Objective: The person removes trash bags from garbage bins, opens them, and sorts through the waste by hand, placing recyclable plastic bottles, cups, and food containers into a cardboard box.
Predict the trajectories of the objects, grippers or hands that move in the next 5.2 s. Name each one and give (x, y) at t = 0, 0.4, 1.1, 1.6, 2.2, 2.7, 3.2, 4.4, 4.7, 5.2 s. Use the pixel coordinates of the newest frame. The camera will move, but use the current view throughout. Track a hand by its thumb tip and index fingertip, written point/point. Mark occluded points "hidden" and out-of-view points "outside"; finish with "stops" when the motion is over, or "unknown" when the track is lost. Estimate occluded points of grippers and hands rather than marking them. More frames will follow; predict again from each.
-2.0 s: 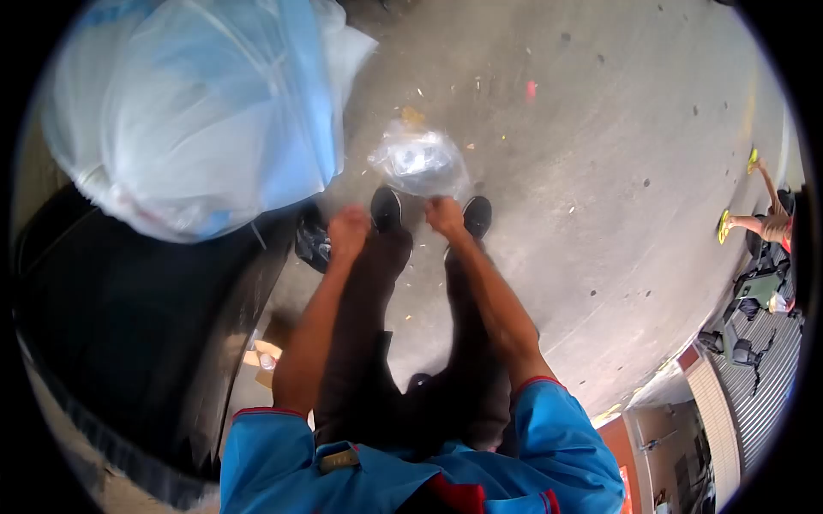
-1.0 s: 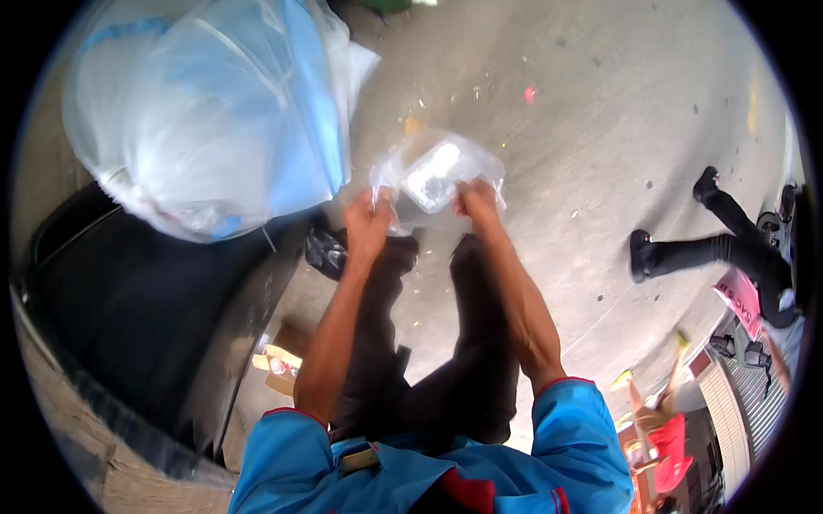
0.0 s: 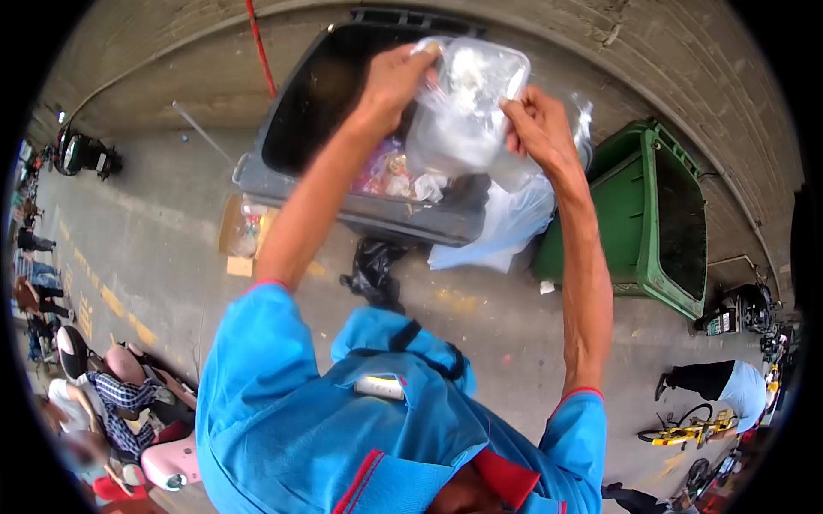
clear plastic bag: (463, 135) (406, 157) (365, 177) stops
clear plastic food container: (473, 87) (387, 61) (372, 92) (369, 109) (360, 107) (348, 106) (342, 121) (344, 152) (344, 127) (333, 180)
clear plastic container lid: (476, 80) (389, 56) (371, 87) (371, 92) (370, 91) (412, 98) (433, 106) (437, 99) (436, 102) (439, 113)
left hand: (435, 47)/(443, 54) (341, 70)/(348, 76) (331, 83)/(384, 85) (357, 96)/(382, 100) (356, 101)/(376, 107) (332, 94)/(350, 103) (348, 131)/(335, 101) (355, 162)/(345, 147) (345, 133)/(335, 114) (344, 191)/(337, 176)
right hand: (505, 99)/(513, 116) (412, 59)/(418, 69) (397, 76)/(397, 85) (363, 104)/(383, 95) (382, 92)/(383, 97) (432, 87)/(425, 102) (452, 98)/(446, 114) (451, 106)/(451, 122) (455, 107)/(454, 124) (454, 114)/(454, 132)

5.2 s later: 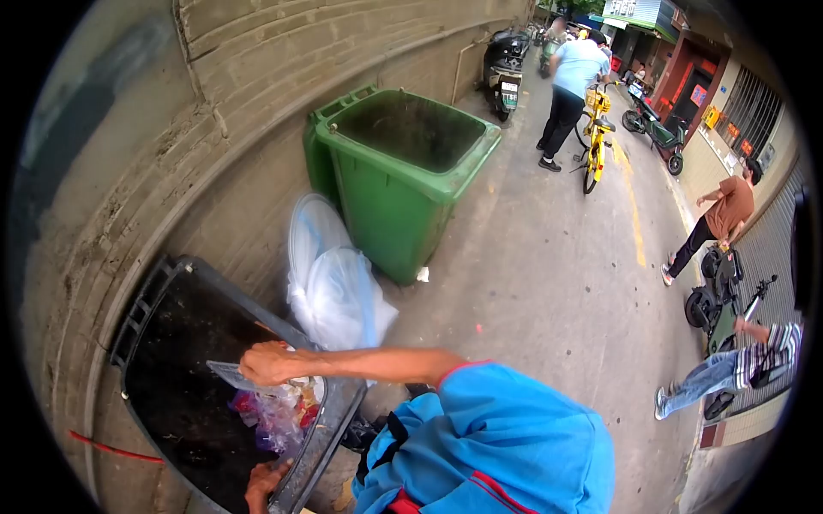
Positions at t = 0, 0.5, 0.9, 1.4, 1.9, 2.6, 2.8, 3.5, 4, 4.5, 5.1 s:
clear plastic food container: (274, 468) (246, 432) (197, 412) (219, 428) outside outside outside outside outside outside outside
clear plastic container lid: (237, 375) (250, 349) (215, 372) (214, 418) outside outside outside outside outside outside outside
left hand: (287, 464)/(271, 461) (260, 462)/(265, 463) (183, 439)/(209, 423) (218, 429)/(228, 405) outside outside outside outside outside outside outside
right hand: (241, 364)/(257, 367) (255, 377)/(261, 376) (222, 369)/(235, 375) (229, 439)/(227, 423) outside outside outside outside outside outside outside

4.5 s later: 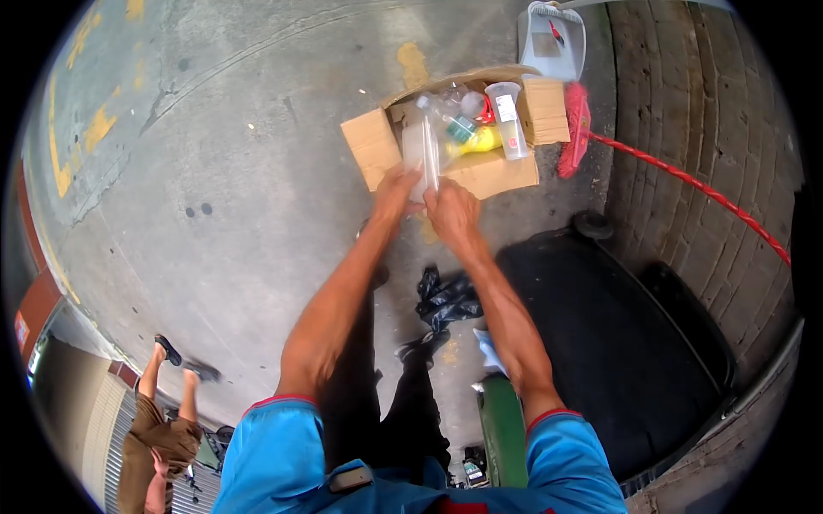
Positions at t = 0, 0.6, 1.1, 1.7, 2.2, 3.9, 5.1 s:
clear plastic food container: (418, 157) (433, 131) (421, 130) (425, 130) (437, 137) hidden hidden
clear plastic container lid: (419, 157) (433, 131) (422, 131) (426, 130) (438, 138) hidden hidden
clear plastic tub: (428, 148) (438, 129) (426, 130) (431, 131) (444, 140) hidden hidden
left hand: (414, 161)/(413, 165) (401, 121)/(428, 127) (401, 139)/(413, 160) (409, 141)/(380, 144) (341, 281)/(336, 273) (489, 446)/(487, 443) (487, 506)/(489, 500)
right hand: (433, 183)/(440, 186) (409, 163)/(429, 158) (417, 173)/(424, 167) (415, 195)/(433, 183) (431, 388)/(436, 379) (445, 510)/(442, 504) (523, 510)/(522, 506)

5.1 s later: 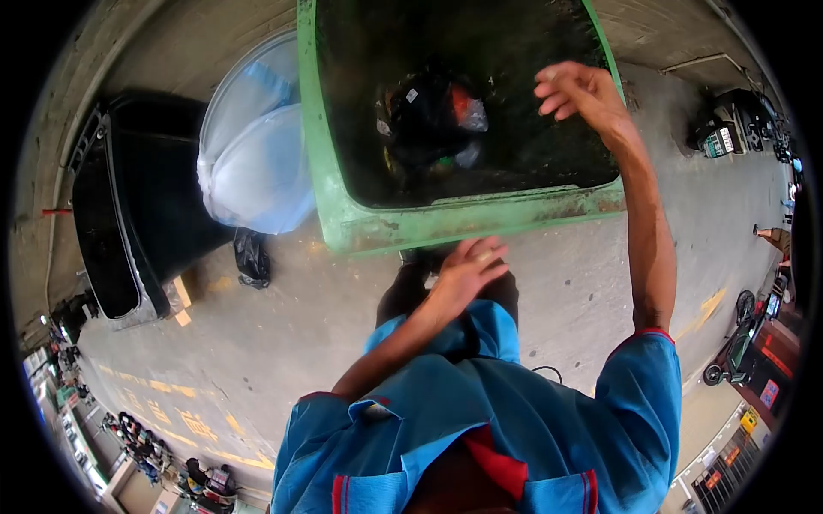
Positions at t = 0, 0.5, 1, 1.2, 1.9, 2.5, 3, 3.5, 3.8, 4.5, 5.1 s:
black trash bag: (427, 118) (427, 118) (427, 118) (422, 116) (431, 104) outside outside (30, 292) (48, 319) (83, 248) (134, 261)
clear bag with red contents: (465, 108) (465, 108) (465, 108) (455, 103) (462, 65) hidden hidden hidden hidden hidden hidden
left hand: (480, 253)/(488, 231) (500, 252)/(486, 232) (496, 225)/(477, 226) (496, 220)/(477, 222) (498, 241)/(477, 236) (364, 281)/(363, 271) (264, 287)/(259, 262) (100, 361)/(85, 330) (87, 343)/(83, 321) (90, 293)/(90, 293) (106, 267)/(107, 261)
right hand: (552, 72)/(540, 77) (471, 76)/(471, 78) (445, 112)/(449, 101) (441, 118)/(443, 115) (443, 75)/(450, 79) unknown

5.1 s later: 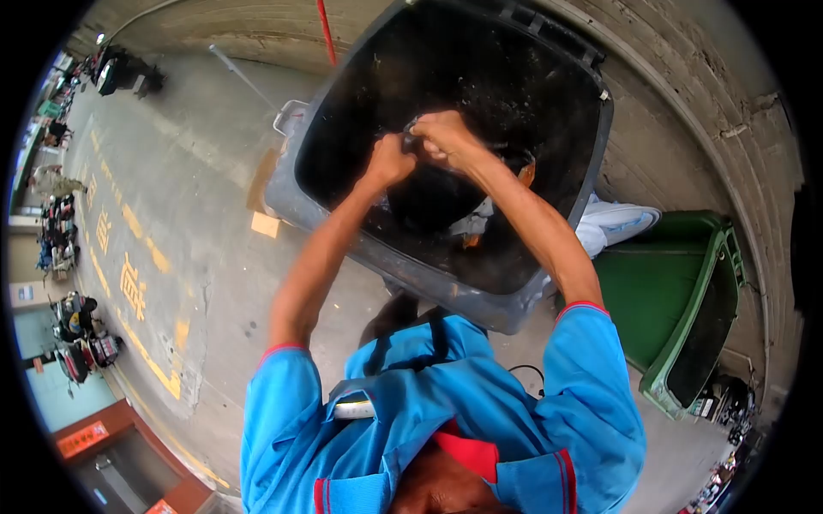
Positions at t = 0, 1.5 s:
left hand: (416, 150)/(409, 139) (399, 158)/(397, 148)
right hand: (414, 126)/(415, 129) (494, 123)/(504, 121)

